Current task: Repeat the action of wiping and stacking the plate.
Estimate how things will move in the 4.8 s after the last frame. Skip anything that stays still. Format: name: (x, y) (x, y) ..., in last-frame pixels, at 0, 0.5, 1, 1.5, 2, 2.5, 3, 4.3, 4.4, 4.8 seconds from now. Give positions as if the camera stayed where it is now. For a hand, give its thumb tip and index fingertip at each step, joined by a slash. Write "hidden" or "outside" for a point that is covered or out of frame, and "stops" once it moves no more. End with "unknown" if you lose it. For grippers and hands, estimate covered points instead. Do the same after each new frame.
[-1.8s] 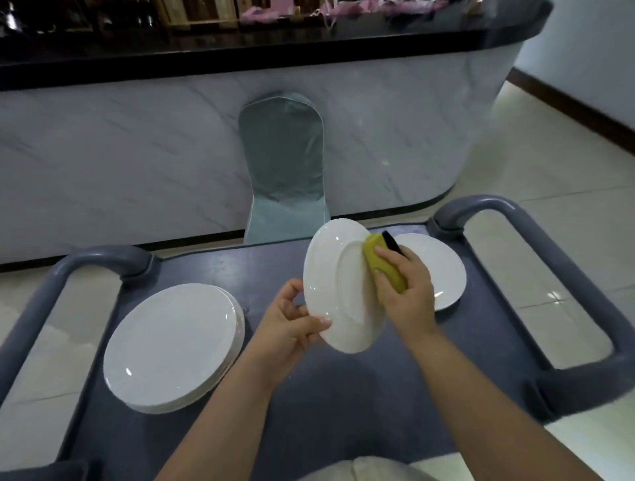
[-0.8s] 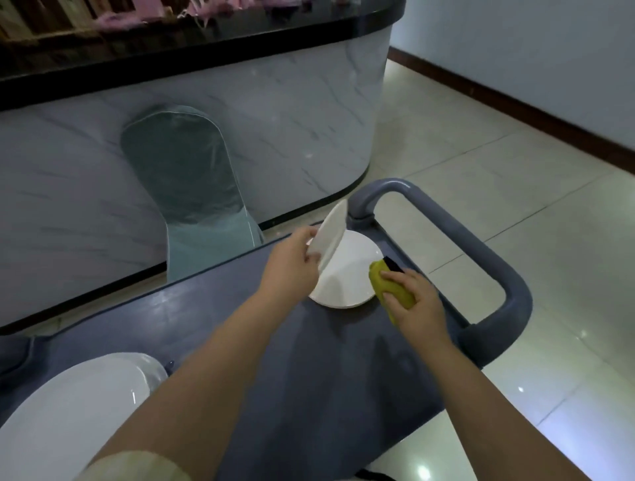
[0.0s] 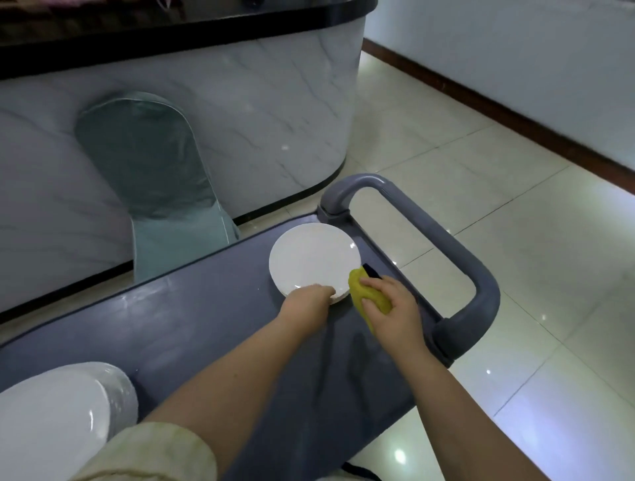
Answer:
yellow cloth with black trim: (367, 294) (172, 326) (96, 421) (103, 392) (53, 404) outside (40, 388) (171, 329) (182, 365) (194, 320)
white round plate: (42, 426) (42, 426) (51, 436) (35, 458) outside (96, 388) (156, 336) (226, 319) (215, 320) (211, 365)
left hand: (320, 306)/(327, 294) (88, 364)/(82, 365) outside outside outside outside (67, 451)/(37, 402) (155, 398)/(146, 341) (143, 383)/(130, 335) (151, 352)/(151, 362)
right hand: (362, 299)/(357, 280) (177, 348)/(157, 327) (109, 436)/(76, 430) (110, 403)/(79, 396) (71, 422)/(33, 413) outside (50, 409)/(15, 381) (175, 344)/(162, 312) (196, 381)/(168, 361) (211, 323)/(177, 288)

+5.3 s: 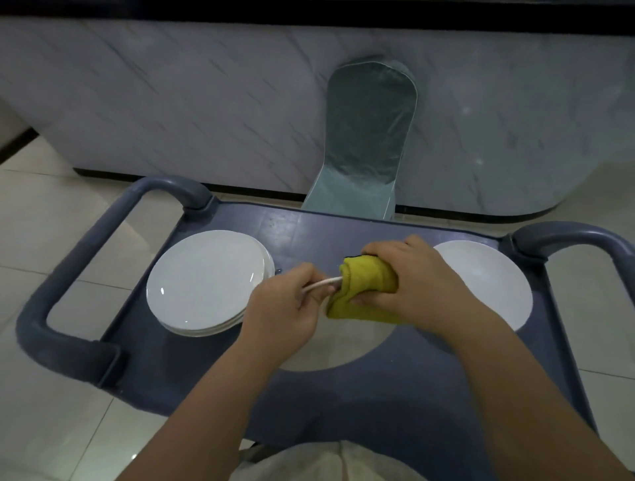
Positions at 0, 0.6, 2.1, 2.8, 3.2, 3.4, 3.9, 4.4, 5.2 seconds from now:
yellow cloth with black trim: (364, 288) (397, 294) (429, 285) (401, 290) (392, 278) (414, 270) (411, 296) (418, 292) (398, 304)
white round plate: (335, 323) (336, 310) (369, 275) (364, 315) (360, 304) (353, 240) (354, 298) (374, 316) (361, 254)
left hand: (324, 284)/(320, 290) (296, 265)/(292, 283) (306, 228)/(297, 216) (368, 257)/(357, 266) (374, 251)/(359, 257) (271, 223)/(290, 226) (330, 228)/(326, 242) (355, 248)/(354, 260) (281, 260)/(301, 256)
right hand: (350, 297)/(357, 254) (369, 299)/(387, 266) (417, 266)/(426, 262) (381, 293)/(389, 279) (368, 281)/(373, 258) (397, 249)/(407, 238) (398, 277)/(404, 264) (397, 283)/(404, 267) (394, 278)/(404, 272)

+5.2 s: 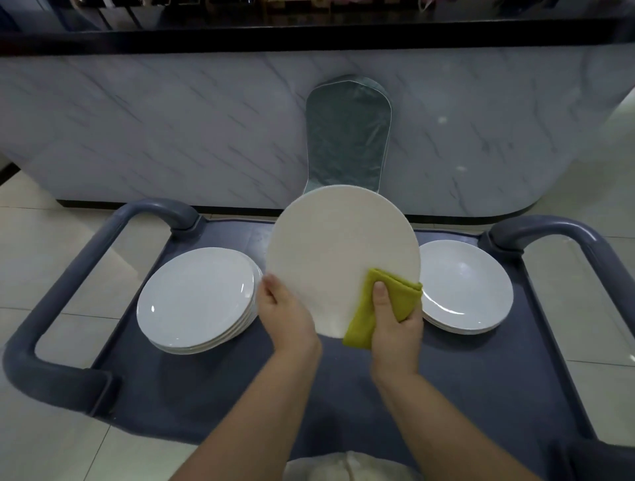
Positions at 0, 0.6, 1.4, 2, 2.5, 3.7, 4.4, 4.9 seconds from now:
yellow cloth with black trim: (382, 305) (395, 286) (364, 302) (410, 299) (369, 334) (355, 297) (363, 290) (318, 280)
white round plate: (343, 261) (354, 318) (334, 338) (363, 285) (316, 315) (331, 323) (329, 320) (310, 319)
left hand: (267, 272)/(286, 267) (347, 252)/(333, 273) (332, 281)/(323, 289) (287, 294)/(298, 302) (290, 311)/(295, 301) (318, 354)/(307, 321) (320, 356)/(306, 327) (303, 345)/(291, 316)
right hand: (376, 281)/(386, 274) (372, 284)/(373, 264) (342, 309)/(347, 290) (396, 287)/(404, 274) (370, 335)/(360, 316) (347, 316)/(345, 291) (354, 303)/(355, 284) (309, 301)/(306, 277)

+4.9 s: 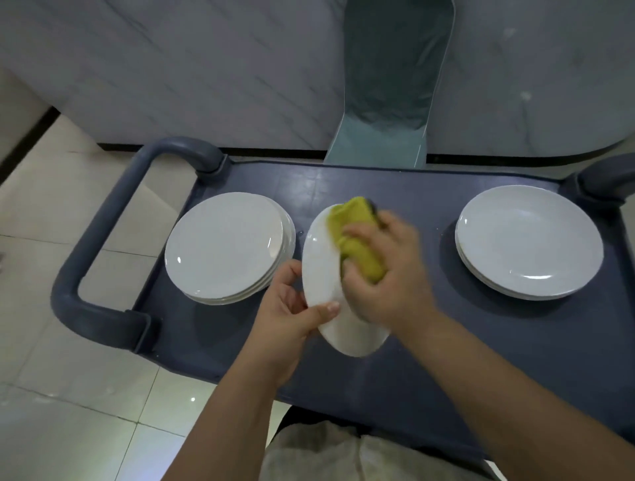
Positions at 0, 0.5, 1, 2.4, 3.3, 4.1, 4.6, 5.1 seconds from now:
yellow cloth with black trim: (356, 235) (327, 234) (363, 199) (430, 196) (411, 257) (395, 248) (333, 208) (407, 239)
white round plate: (346, 281) (341, 245) (352, 267) (365, 327) (382, 222) (399, 221) (377, 212) (381, 180)
left hand: (337, 309)/(323, 275) (332, 282)/(317, 244) (331, 295)/(314, 263) (323, 307)/(314, 270) (339, 236)/(332, 218) (355, 245)/(342, 212) (350, 246)/(353, 199) (362, 209)/(358, 187)
right hand: (346, 260)/(342, 231) (326, 259)/(311, 239) (360, 222)/(345, 202) (421, 204)/(415, 174) (403, 280)/(396, 252) (394, 278)/(381, 251) (337, 234)/(320, 220) (392, 255)/(393, 227)

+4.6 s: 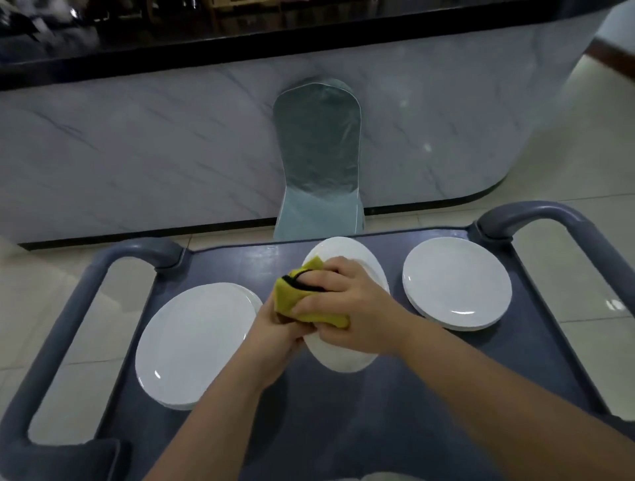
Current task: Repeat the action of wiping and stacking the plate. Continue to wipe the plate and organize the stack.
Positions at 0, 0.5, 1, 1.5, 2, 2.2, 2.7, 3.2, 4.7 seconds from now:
yellow cloth with black trim: (304, 295) (368, 308) (389, 285) (412, 318) (527, 344) (537, 354) (517, 372) (388, 303) (245, 312)
white round plate: (344, 303) (345, 274) (380, 301) (409, 297) (473, 252) (466, 254) (454, 277) (446, 283) (446, 283)
white round plate: (195, 342) (195, 342) (195, 342) (195, 342) (195, 342) (195, 342) (195, 342) (195, 342) (133, 358)
left hand: (324, 324)/(318, 281) (326, 287)/(319, 268) (359, 322)/(358, 287) (382, 310)/(380, 283) (463, 271)/(501, 253) (454, 288)/(488, 271) (437, 323)/(473, 307) (348, 281)/(339, 279) (105, 348)/(105, 360)
right hand: (311, 316)/(295, 306) (359, 323)/(355, 301) (381, 299)/(382, 279) (398, 335)/(400, 313) (521, 355)/(521, 334) (532, 363)/(533, 348) (513, 378)/(511, 359) (383, 313)/(380, 297) (245, 325)/(233, 312)

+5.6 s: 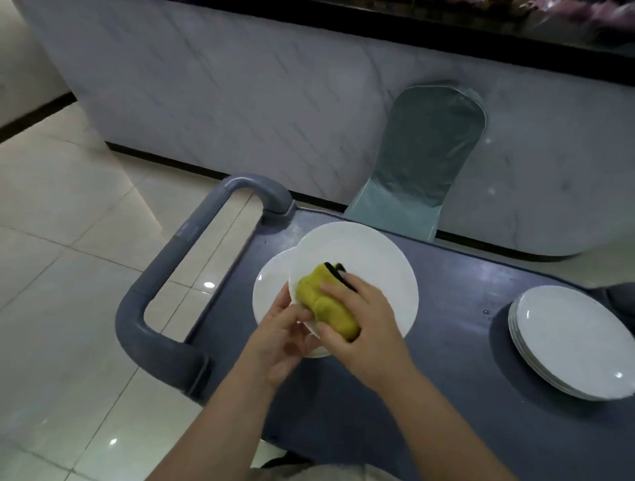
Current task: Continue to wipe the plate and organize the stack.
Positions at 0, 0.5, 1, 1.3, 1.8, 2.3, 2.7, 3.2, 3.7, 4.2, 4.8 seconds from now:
yellow cloth with black trim: (326, 299) (353, 271) (396, 316) (414, 272) (407, 310) (500, 302) (456, 302) (482, 316) (521, 353) (525, 364) (513, 350)
white round plate: (354, 283) (323, 241) (371, 258) (413, 280) (425, 294) (427, 339) (456, 351) (468, 350) (491, 346) (525, 335) (544, 382)
left hand: (317, 317)/(319, 275) (328, 290)/(334, 250) (353, 297)/(367, 252) (378, 311)/(399, 263) (377, 306)/(401, 263) (413, 268)/(409, 282) (439, 278)/(429, 286) (442, 268)/(430, 278) (427, 254)/(426, 268) (409, 259)/(410, 279) (496, 301)/(472, 306)
right hand: (315, 323)/(315, 284) (344, 298)/(346, 264) (388, 334)/(390, 306) (402, 292)/(411, 262) (399, 332)/(401, 302) (509, 316)/(499, 282) (422, 320)/(464, 270) (463, 305)/(480, 290) (505, 324)/(526, 316) (522, 337)/(534, 332) (486, 327)/(506, 316)

